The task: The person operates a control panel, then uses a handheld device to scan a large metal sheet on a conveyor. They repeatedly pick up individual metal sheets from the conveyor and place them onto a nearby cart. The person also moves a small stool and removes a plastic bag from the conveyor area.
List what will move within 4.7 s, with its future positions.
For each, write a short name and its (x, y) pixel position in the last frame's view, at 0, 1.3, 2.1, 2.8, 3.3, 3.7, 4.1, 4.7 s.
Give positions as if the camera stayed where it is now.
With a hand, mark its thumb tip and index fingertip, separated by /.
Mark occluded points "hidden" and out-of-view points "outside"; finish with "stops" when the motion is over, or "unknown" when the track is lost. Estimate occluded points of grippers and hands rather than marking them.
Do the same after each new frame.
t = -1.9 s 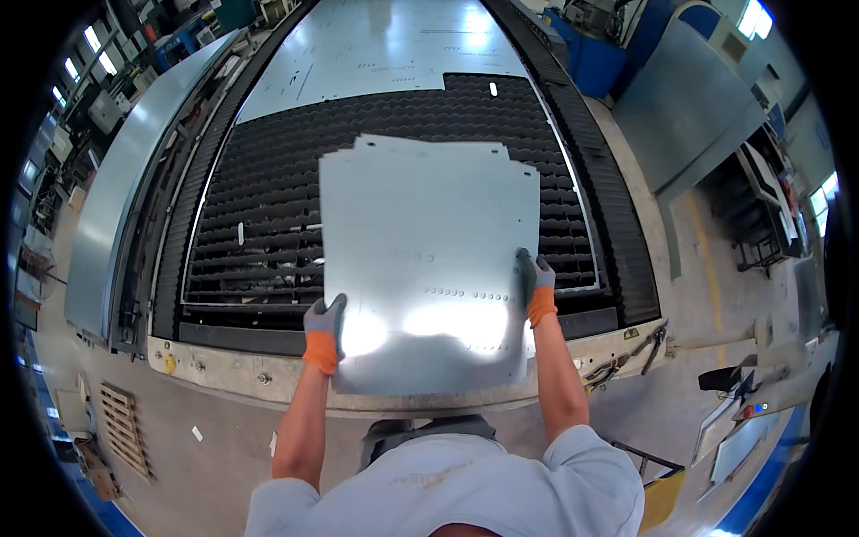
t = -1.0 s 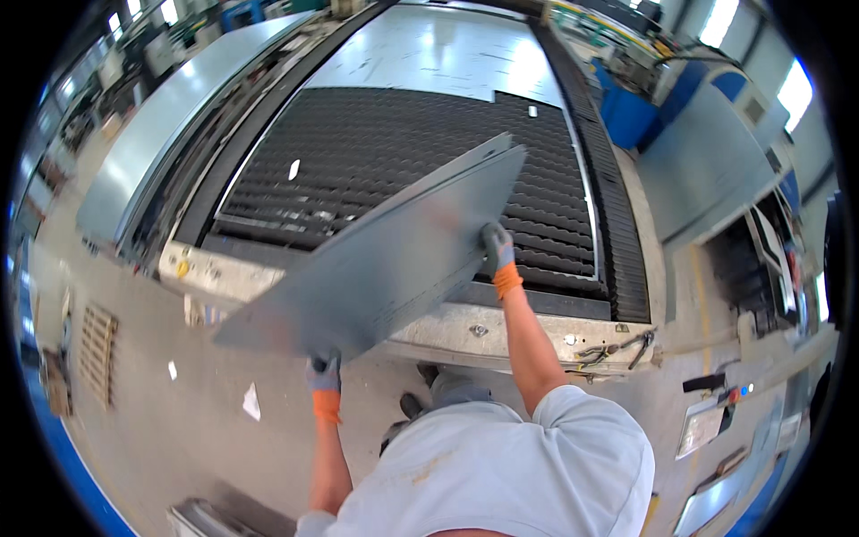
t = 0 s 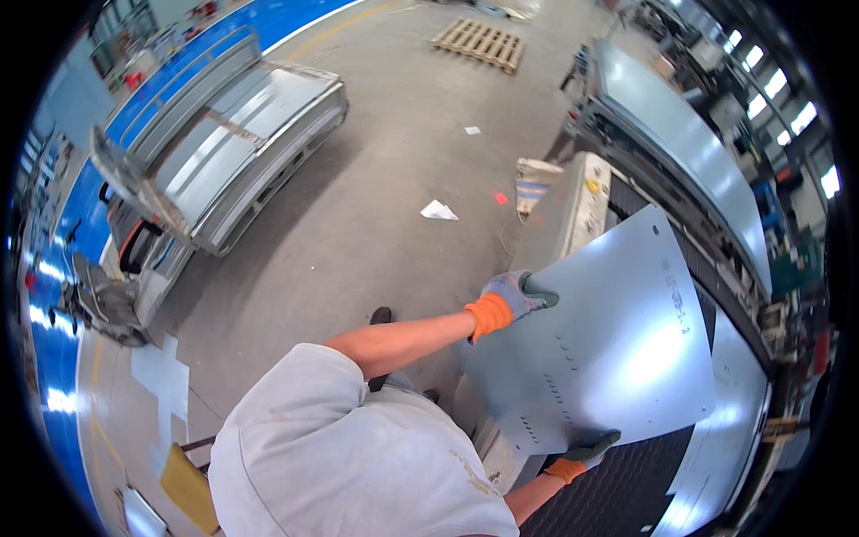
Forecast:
stack of cut metal sheets: (604, 342) (312, 110) (274, 80) (277, 74) hidden hidden hidden hidden
left hand: (545, 300)/(528, 280) (265, 130)/(265, 139) (247, 107)/(249, 115) (288, 102)/(289, 104) (382, 71)/(379, 73) (487, 57)/(484, 59) (603, 70)/(608, 70) (637, 111)/(639, 110)
right hand: (618, 435)/(607, 422) (351, 78)/(357, 84) (303, 58)/(311, 59) (386, 109)/(393, 118) (457, 98)/(457, 106) (506, 123)/(504, 132) (574, 148)/(573, 155) (620, 170)/(612, 175)

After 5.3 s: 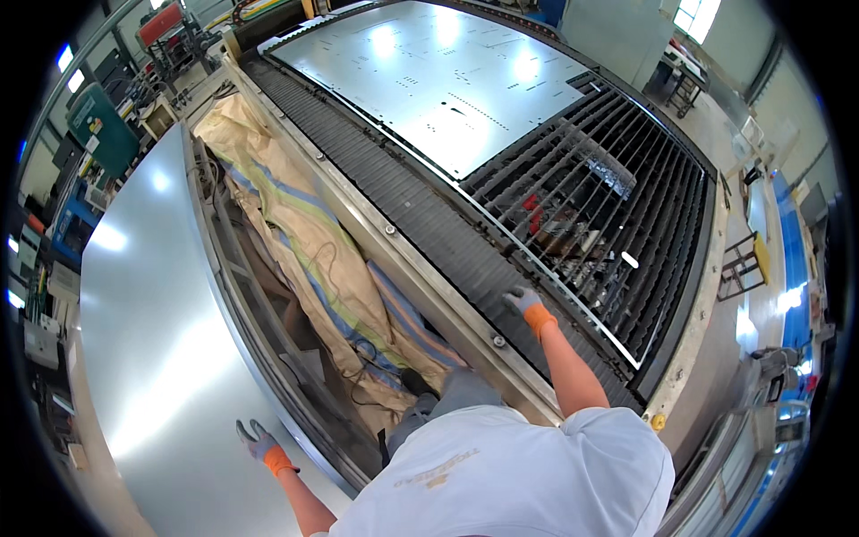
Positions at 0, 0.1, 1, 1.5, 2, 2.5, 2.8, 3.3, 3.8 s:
metal sheet with oval slot: (456, 134) (456, 134) (456, 134) (461, 119) (423, 99) (395, 77) (381, 95) (393, 103) (390, 107)
perforated metal sheet: hidden hidden (382, 69) (382, 69) (380, 71) (348, 101) (365, 78) (367, 76) hidden
left hand: (255, 423)/(240, 421) (242, 391)/(226, 384) (278, 168)/(282, 165) (336, 108)/(344, 117) (360, 103)/(363, 110) (348, 116)/(352, 121) (311, 116)/(314, 123) (344, 96)/(346, 96) (339, 104)/(340, 102)
right hand: (505, 295)/(508, 290) (490, 269)/(491, 267) (443, 154)/(434, 165) (446, 131)/(448, 133) (394, 106)/(402, 107) (377, 88)/(382, 89) (365, 104)/(373, 106) (360, 111)/(363, 114) (356, 117)/(358, 124)

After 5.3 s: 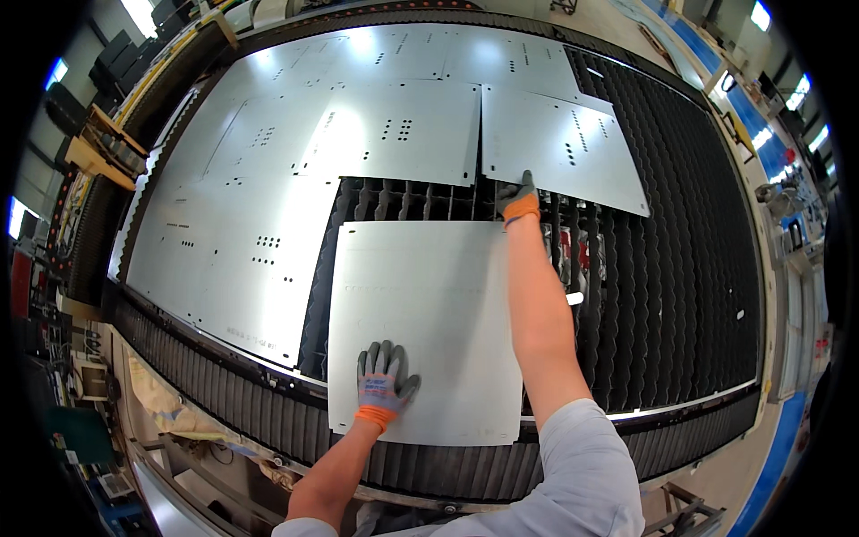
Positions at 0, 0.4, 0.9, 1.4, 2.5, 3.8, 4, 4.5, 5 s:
metal sheet with rows of holes: (561, 148) (574, 161) (401, 376) (418, 345) (385, 369) hidden hidden hidden hidden
perforated metal sheet: (258, 262) (258, 262) (258, 262) (258, 262) (243, 263) (428, 343) (435, 343) (429, 350) (419, 345)
left hand: (416, 379)/(396, 348) (412, 378)/(395, 348) (299, 402)/(330, 397) (345, 410)/(339, 401) (205, 355)/(230, 349) (376, 433)/(386, 437) (380, 426)/(390, 432) (383, 431)/(388, 437) (354, 399)/(326, 375)
right hand: (525, 167)/(517, 174) (580, 196)/(580, 192) (532, 440)/(527, 429) (527, 396)/(540, 390) (243, 298)/(258, 295) (522, 403)/(542, 402) (522, 403)/(546, 401) (522, 401)/(547, 398) (514, 385)/(538, 391)

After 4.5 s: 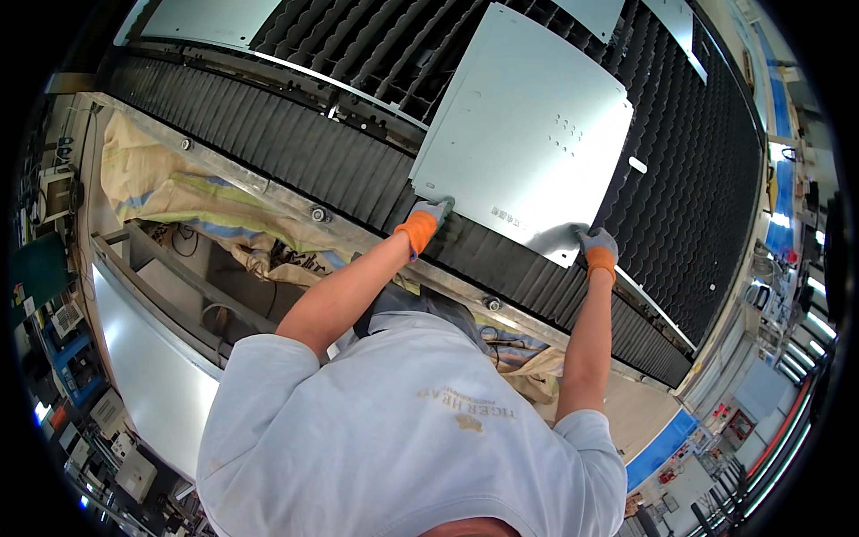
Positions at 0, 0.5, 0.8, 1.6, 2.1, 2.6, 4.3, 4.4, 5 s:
perforated metal sheet: (530, 141) (533, 131) (534, 123) (531, 112) (521, 103) (521, 103) hidden hidden hidden
perforated metal sheet: outside outside outside outside outside outside (525, 113) stops
left hand: (451, 202)/(446, 212) (451, 154)/(424, 122) (446, 154)/(423, 121) (461, 120)/(436, 84) (463, 130)/(434, 92) (464, 132)/(439, 94) (277, 135)/(280, 125) (262, 137)/(264, 125) (188, 109)/(197, 106)
right hand: (579, 226)/(594, 235) (581, 208)/(589, 226) (577, 149)/(594, 153) (600, 103)/(619, 111) (591, 22)/(596, 39) (613, 6)/(612, 7) (379, 132)/(383, 126) (306, 69)/(313, 66) outside/(282, 2)

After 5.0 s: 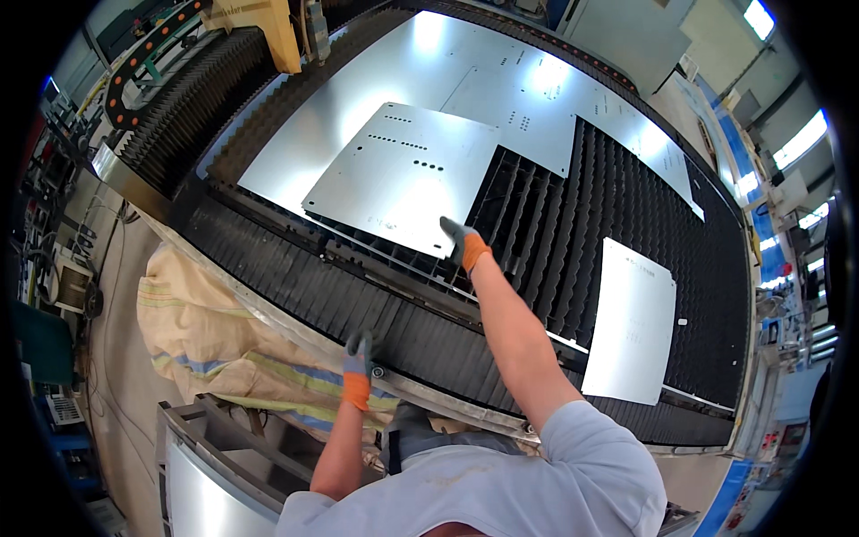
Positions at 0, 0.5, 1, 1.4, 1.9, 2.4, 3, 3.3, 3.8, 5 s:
metal sheet with rows of holes: (403, 175) (520, 235) (617, 317) (617, 323) (630, 328) (630, 328) (630, 328) (630, 328) hidden hidden
perforated metal sheet: (513, 118) (513, 118) (513, 118) (513, 118) (519, 122) (505, 120) (587, 203) (588, 280) (597, 328) (620, 355)
left hand: (364, 335)/(362, 328) (350, 273)/(383, 274) (561, 342)/(562, 324) (511, 295)/(494, 268) (511, 292)/(498, 264) (505, 298)/(490, 268) (484, 257)/(487, 253) (531, 294)/(538, 289) (586, 302)/(578, 305) (557, 369)/(546, 373)
right hand: (442, 217)/(440, 226) (593, 287)/(581, 283) (673, 377)/(664, 371) (640, 320)/(641, 315) (560, 179)/(571, 182) (553, 159)/(553, 165) (635, 260)/(629, 256) (620, 361)/(615, 354) (603, 431)/(595, 426) (650, 399)/(649, 399)

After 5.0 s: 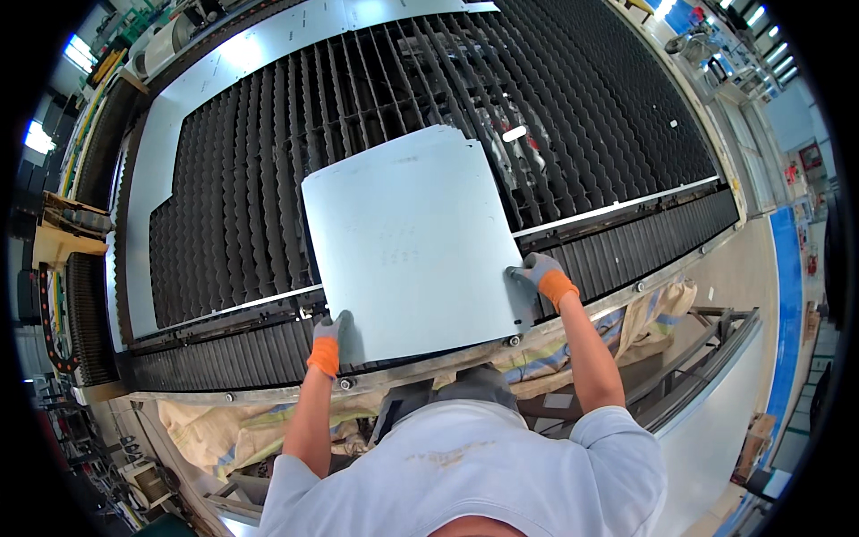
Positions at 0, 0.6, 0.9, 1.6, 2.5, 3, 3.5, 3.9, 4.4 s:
perforated metal sheet: (413, 248) (392, 256) (410, 247) (529, 327) outside outside outside outside (727, 473)
left hand: (347, 311)/(344, 319) (310, 305)/(313, 313) (330, 275)/(331, 289) (377, 288)/(372, 302) (697, 456)/(702, 452) (674, 477)/(680, 480) (676, 477)/(681, 482) (671, 486)/(675, 483) (718, 414)/(719, 405)
right hand: (511, 270)/(526, 264) (464, 231)/(479, 235) (472, 228)/(490, 234) (569, 308)/(565, 308) outside outside outside outside (647, 528)/(640, 523)

